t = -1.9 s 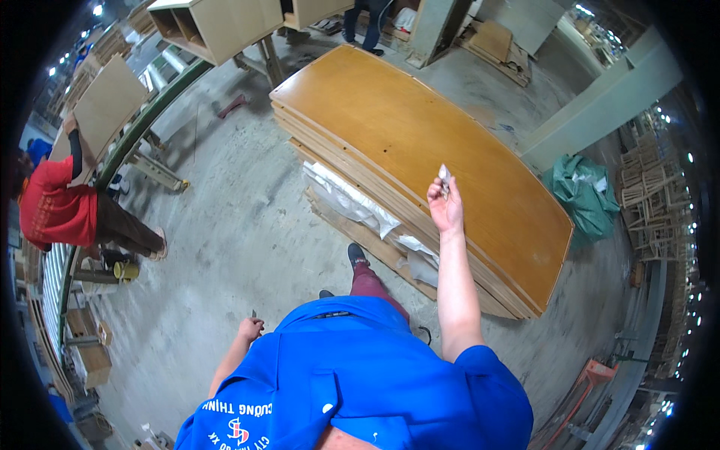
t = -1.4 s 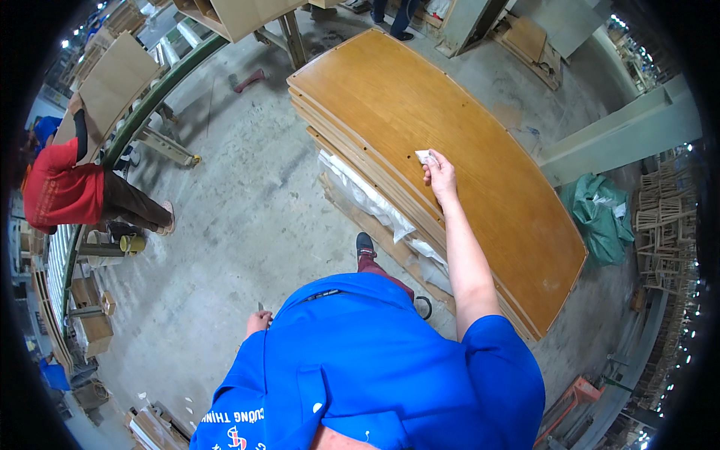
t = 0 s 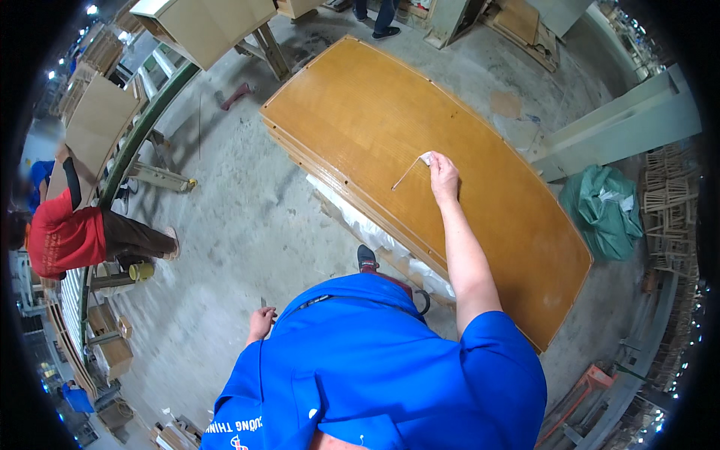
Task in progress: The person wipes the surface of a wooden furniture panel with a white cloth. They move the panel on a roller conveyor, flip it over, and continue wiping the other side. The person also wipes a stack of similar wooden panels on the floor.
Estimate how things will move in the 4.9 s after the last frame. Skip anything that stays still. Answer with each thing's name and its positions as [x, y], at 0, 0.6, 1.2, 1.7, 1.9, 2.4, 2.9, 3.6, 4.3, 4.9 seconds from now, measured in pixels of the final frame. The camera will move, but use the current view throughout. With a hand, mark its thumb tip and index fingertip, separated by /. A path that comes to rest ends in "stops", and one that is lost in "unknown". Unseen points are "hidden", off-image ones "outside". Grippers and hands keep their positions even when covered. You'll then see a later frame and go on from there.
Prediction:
small white cloth-like pouch: [428, 159] [458, 121] [460, 116] [396, 109] [257, 145] [127, 232] [93, 306] [87, 312] [69, 295] [71, 306]
small metal scraper blade: [263, 304] [267, 295] [262, 296] [240, 344] [234, 358] [225, 386] [205, 395] [148, 390] [96, 336] hidden
left hand: [273, 308]/[276, 306] [278, 299]/[280, 298] [273, 296]/[276, 294] [262, 339]/[250, 327] [241, 361]/[231, 355] [226, 389]/[228, 384] [204, 393]/[208, 391] [148, 390]/[150, 389] [95, 336]/[96, 336] [94, 327]/[95, 324]
right hand: [433, 156]/[433, 152] [464, 117]/[464, 116] [470, 114]/[469, 111] [403, 109]/[396, 106] [266, 145]/[257, 149] [130, 234]/[124, 233] [95, 307]/[93, 309] [87, 313]/[87, 313] [70, 297]/[70, 295] [72, 309]/[71, 304]

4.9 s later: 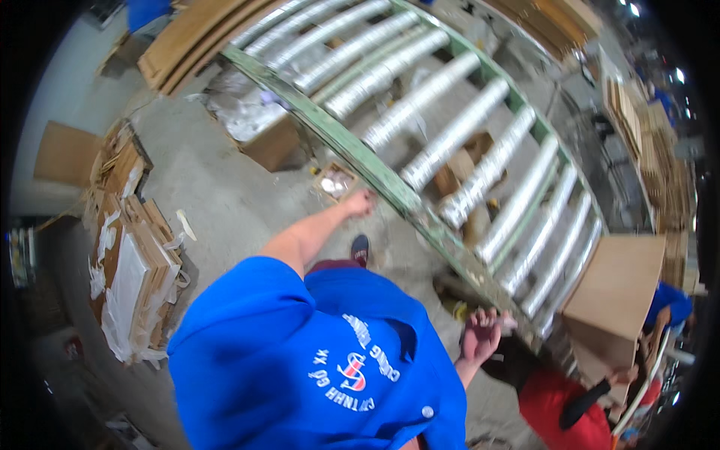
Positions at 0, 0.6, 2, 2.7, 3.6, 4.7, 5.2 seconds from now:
small white cloth-like pouch: [506, 323] [426, 296] [290, 88] [360, 168] [393, 231] hidden hidden
stack of wooden panels with cross battens: [205, 34] [205, 34] [224, 2] [271, 33] [337, 61] [441, 78] [436, 67]
left hand: [377, 206]/[379, 198] [243, 214]/[246, 214] [190, 86]/[196, 86] [204, 152]/[209, 149] [247, 155]/[255, 167] [356, 31]/[357, 33] [386, 4]/outside
right hand: [500, 328]/[507, 312] [420, 299]/[425, 284] [285, 92]/[286, 92] [356, 168]/[359, 163] [388, 229]/[390, 220] [384, 209]/[384, 202] [366, 183]/[365, 179]

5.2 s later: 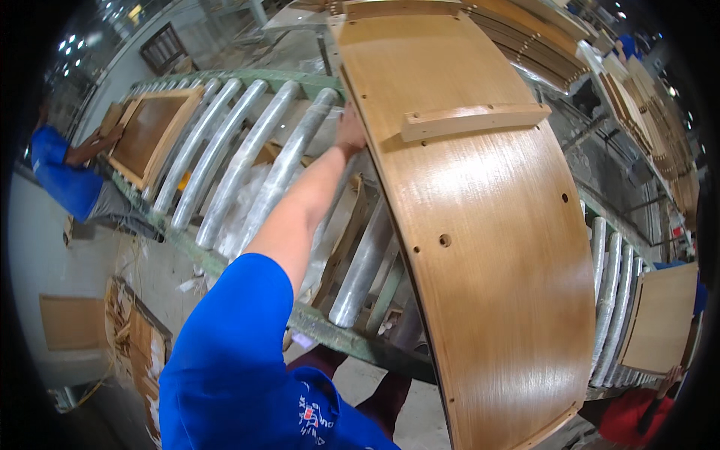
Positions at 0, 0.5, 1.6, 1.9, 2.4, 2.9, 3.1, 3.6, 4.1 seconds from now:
small white cloth-like pouch: hidden hidden hidden hidden [601, 401] outside outside [635, 400] [645, 378]
stack of wooden panels with cross battens: [484, 214] [449, 226] [492, 276] [510, 283] [498, 250] stops
left hand: [375, 120]/[363, 98] [346, 76]/[338, 59] [292, 148]/[288, 130] [302, 208]/[295, 187] [340, 365]/[336, 355] outside/[538, 446] outside [622, 411]/[620, 407] [640, 384]/[635, 385]
right hand: [449, 383]/[443, 373] [448, 384]/[443, 375] [588, 407]/[587, 399] [608, 374]/[607, 366] [600, 403]/[603, 394] outside outside [633, 411]/[634, 398] [645, 387]/[646, 374]

